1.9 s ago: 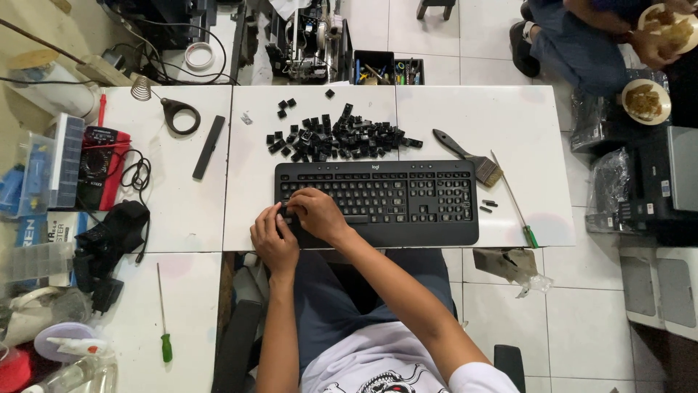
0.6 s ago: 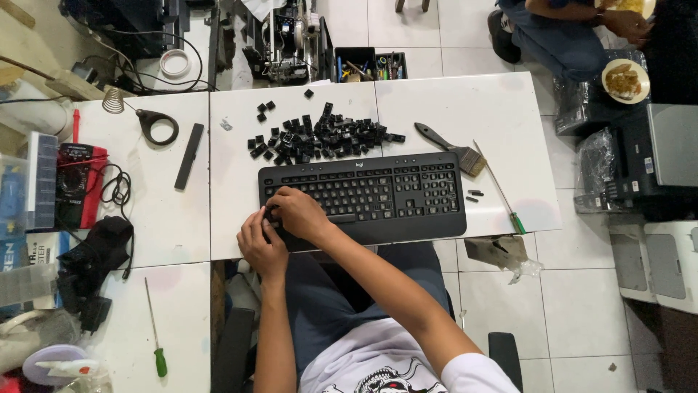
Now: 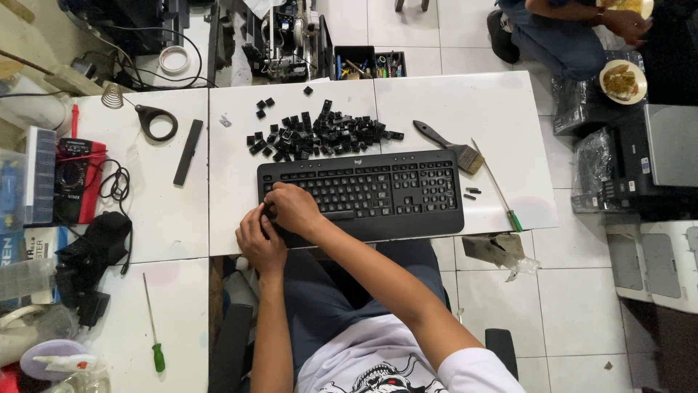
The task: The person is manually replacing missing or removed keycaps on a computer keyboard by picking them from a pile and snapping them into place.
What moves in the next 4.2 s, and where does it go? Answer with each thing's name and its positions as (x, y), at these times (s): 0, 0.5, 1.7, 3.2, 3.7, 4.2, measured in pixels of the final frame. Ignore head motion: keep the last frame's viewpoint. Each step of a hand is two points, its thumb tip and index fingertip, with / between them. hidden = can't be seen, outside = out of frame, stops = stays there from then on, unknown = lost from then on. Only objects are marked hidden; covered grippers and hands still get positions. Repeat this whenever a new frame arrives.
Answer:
right hand: (274, 215)/(270, 207) (272, 213)/(270, 206) (273, 200)/(270, 192) (275, 207)/(273, 200) (276, 208)/(275, 202) (307, 205)/(296, 200)

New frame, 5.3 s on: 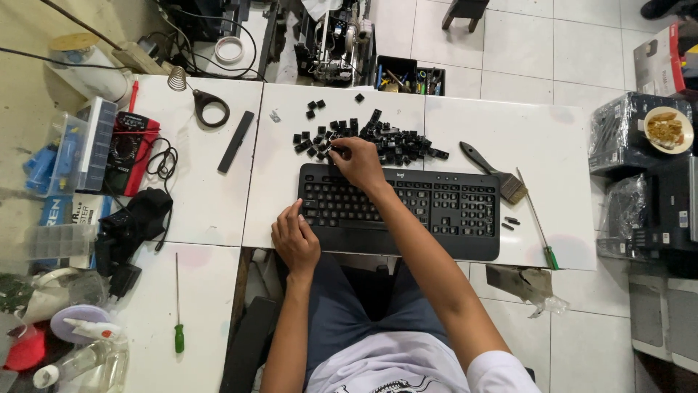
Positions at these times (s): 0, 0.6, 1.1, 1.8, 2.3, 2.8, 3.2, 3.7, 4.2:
black keycap: (340, 151) (381, 186) (358, 235) (312, 198) (312, 192) stops
left hand: (299, 216)/(301, 199) (301, 214)/(299, 200) (352, 239)/(349, 227) (300, 205)/(298, 196) stops
right hand: (330, 152)/(329, 142) (389, 183)/(379, 177) (361, 232)/(358, 226) (315, 202)/(312, 193) (312, 193)/(310, 187) stops

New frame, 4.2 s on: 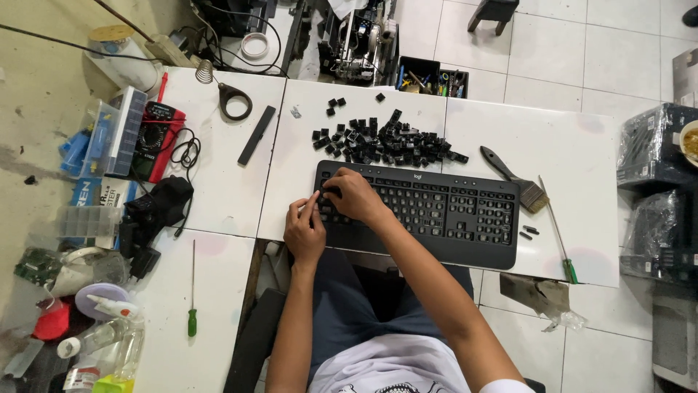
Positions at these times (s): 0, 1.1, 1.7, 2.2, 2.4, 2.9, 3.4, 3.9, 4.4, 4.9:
wide black keycap: hidden hidden hidden hidden (320, 144) (324, 149) (353, 210) (371, 230) (377, 232) (349, 234)
left hand: (315, 206)/(319, 192) (314, 209)/(319, 193) (313, 207)/(318, 189) (313, 207)/(323, 191) (313, 207)/(324, 191) (312, 206)/(319, 187) (362, 219)/(342, 191) (365, 231)/(365, 214) (378, 233)/(378, 204) (344, 240)/(342, 215)
right hand: (327, 192)/(323, 186) (324, 191)/(327, 190) (324, 190)/(323, 185) (321, 146)/(319, 141) (321, 150)/(319, 142) (323, 154)/(323, 149) (359, 213)/(358, 205) (379, 244)/(384, 228) (381, 245)/(379, 236) (355, 243)/(352, 232)

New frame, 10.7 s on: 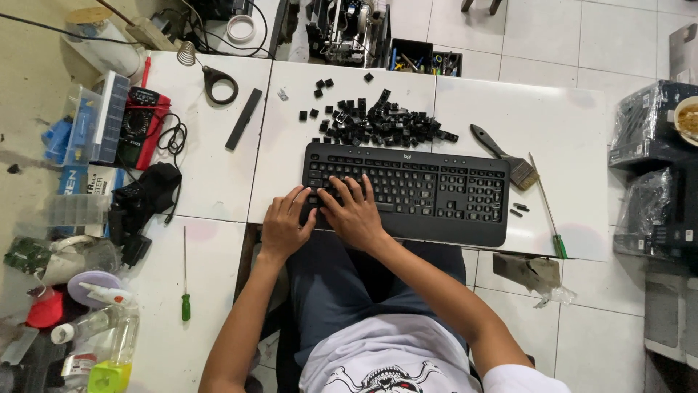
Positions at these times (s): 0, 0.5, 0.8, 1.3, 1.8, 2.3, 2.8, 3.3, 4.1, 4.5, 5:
left hand: (314, 210)/(310, 188) (314, 210)/(309, 186) (314, 207)/(308, 185) (311, 195)/(313, 191) (309, 194)/(311, 193) (306, 192)/(309, 193) (311, 196)/(309, 187) (301, 194)/(307, 190) (308, 195)/(309, 178) stops
right hand: (322, 209)/(318, 190) (324, 206)/(323, 184) (322, 198)/(322, 190) (324, 196)/(327, 193) (326, 196)/(324, 195) (326, 194)/(324, 194) (319, 198)/(323, 187) (319, 191)/(325, 183) (316, 195)/(323, 187) (320, 194)/(322, 189) (322, 190)/(323, 187)

